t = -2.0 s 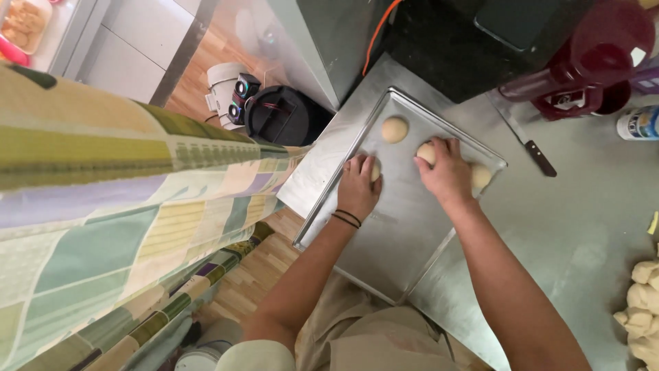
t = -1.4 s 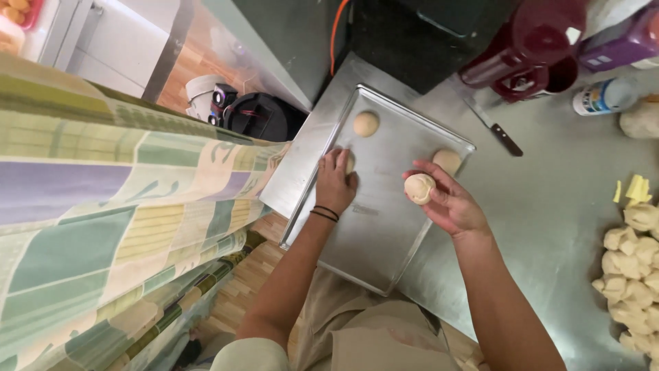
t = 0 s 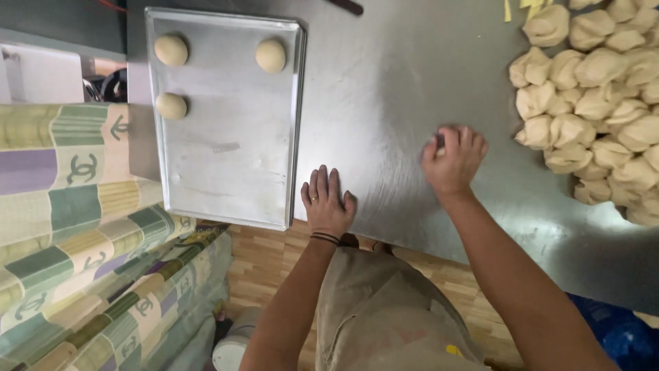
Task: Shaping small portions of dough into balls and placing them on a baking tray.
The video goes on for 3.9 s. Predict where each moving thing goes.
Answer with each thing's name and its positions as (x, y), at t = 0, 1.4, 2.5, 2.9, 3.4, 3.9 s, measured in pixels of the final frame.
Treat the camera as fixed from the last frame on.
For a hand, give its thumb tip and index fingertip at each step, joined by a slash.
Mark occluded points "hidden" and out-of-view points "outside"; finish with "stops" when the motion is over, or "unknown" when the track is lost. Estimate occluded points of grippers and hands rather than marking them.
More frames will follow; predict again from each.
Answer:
smooth round dough ball: (445, 150) (443, 171) (450, 176) (416, 81) (442, 151) (416, 137)
right hand: (432, 140)/(440, 135) (429, 168)/(439, 169) (434, 171)/(448, 168) (408, 75)/(413, 74) (434, 143)/(436, 146) (407, 132)/(410, 134)

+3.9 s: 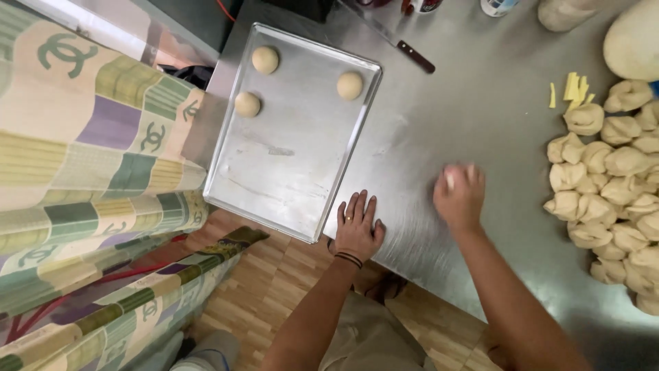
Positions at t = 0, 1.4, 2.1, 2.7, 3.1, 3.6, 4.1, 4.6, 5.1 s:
smooth round dough ball: (453, 181) (472, 211) (471, 55) (479, 129) (464, 129) (471, 116) (474, 133) (478, 146) (480, 152)
right hand: (446, 175)/(449, 178) (464, 204)/(475, 201) (468, 42)/(468, 47) (472, 120)/(478, 119) (459, 119)/(462, 124) (465, 108)/(469, 109) (468, 124)/(472, 126) (477, 138)/(474, 142) (476, 147)/(478, 150)

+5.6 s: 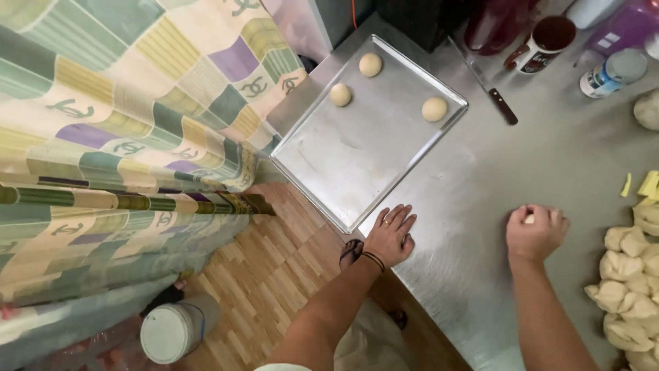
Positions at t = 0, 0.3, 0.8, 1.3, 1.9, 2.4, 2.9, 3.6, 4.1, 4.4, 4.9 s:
smooth round dough ball: (530, 218) (526, 228) (397, 87) stops
smooth round dough ball: (341, 95) (341, 95) (341, 95) (338, 91) (501, 240) (506, 307) (527, 216) (517, 268) (528, 201) (518, 259) (531, 187)
left hand: (410, 238)/(415, 216) (406, 235)/(412, 214) (396, 233)/(406, 212) (390, 258)/(410, 253) (403, 248)/(418, 233) (410, 231)/(422, 215) (414, 223)/(428, 204) stops
right hand: (529, 210)/(529, 211) (500, 226)/(541, 209) (381, 88)/(390, 68) (332, 98)/(321, 85) (514, 241)/(502, 219) (498, 310)/(513, 295) (523, 199)/(538, 198) (515, 257)/(524, 263) (530, 185)/(532, 191) (515, 241)/(525, 249) (531, 172)/(538, 177)

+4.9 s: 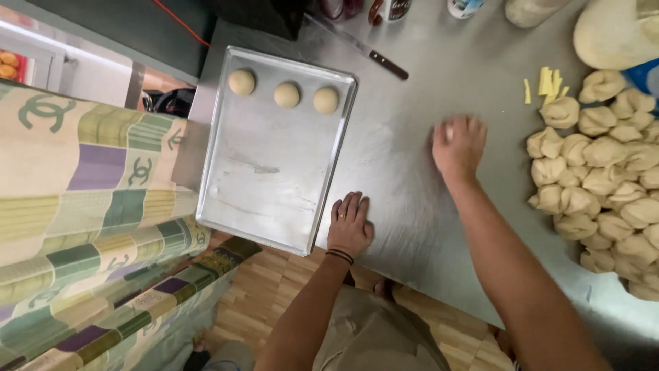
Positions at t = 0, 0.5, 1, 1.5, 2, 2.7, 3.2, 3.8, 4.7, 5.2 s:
smooth round dough ball: (451, 134) (463, 143) (476, 233) (459, 152) (469, 131) (465, 156) (462, 138) (465, 158) (456, 147) (456, 134)
right hand: (443, 124)/(451, 127) (456, 132)/(463, 133) (468, 225)/(476, 229) (456, 143)/(458, 145) (467, 124)/(469, 127) (458, 147)/(463, 149) (458, 126)/(461, 132) (464, 148)/(469, 149) (460, 132)/(462, 140) (456, 124)/(461, 126)

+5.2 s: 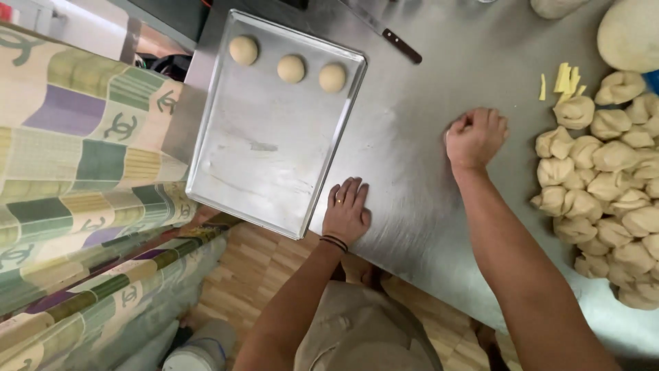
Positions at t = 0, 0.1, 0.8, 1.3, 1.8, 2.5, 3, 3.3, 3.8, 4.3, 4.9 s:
smooth round dough ball: (463, 129) (457, 134) (456, 139) (465, 133) (465, 159) (449, 156) (446, 159) (461, 173) (455, 161) (357, 139) (225, 98)
left hand: (363, 209)/(367, 185) (363, 210)/(367, 185) (363, 210)/(367, 186) (363, 208)/(366, 185) (363, 209)/(367, 186) (363, 211)/(366, 187) (363, 210)/(366, 189) (362, 208)/(365, 187) (359, 210)/(360, 187) (323, 219)/(332, 200) (209, 153)/(198, 128)
right hand: (465, 119)/(470, 121) (463, 120)/(465, 127) (459, 124)/(462, 130) (463, 125)/(467, 126) (460, 149)/(464, 151) (445, 150)/(446, 153) (440, 152)/(443, 153) (456, 164)/(459, 167) (452, 155)/(450, 154) (341, 145)/(351, 130) (239, 120)/(246, 89)

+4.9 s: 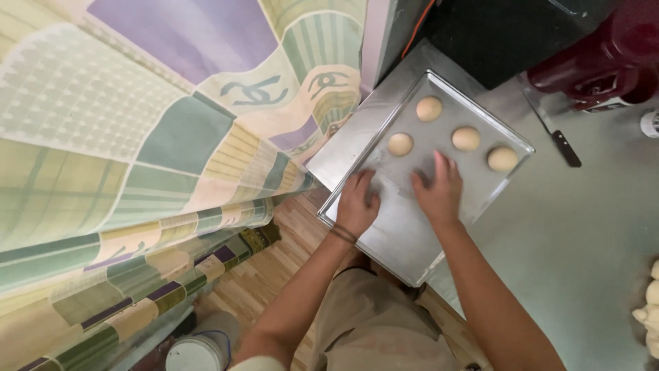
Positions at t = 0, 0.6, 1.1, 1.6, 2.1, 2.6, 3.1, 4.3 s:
lumpy dough portion: hidden hidden (626, 300) (552, 312) (510, 294) (512, 253) (519, 268) (493, 294)
lumpy dough portion: hidden hidden hidden outside (655, 334) (584, 343) (579, 305) (558, 368)
left hand: (375, 196)/(375, 172) (406, 158)/(399, 137) (633, 307)/(609, 290) (554, 311)/(551, 294) (511, 291)/(512, 272) (524, 256)/(525, 240) (532, 275)/(522, 267) (495, 286)/(478, 282)
right hand: (413, 174)/(435, 152) outside/(558, 368) outside outside (644, 335)/outside (582, 331)/(592, 328) (570, 297)/(580, 304) (562, 363)/(557, 364)

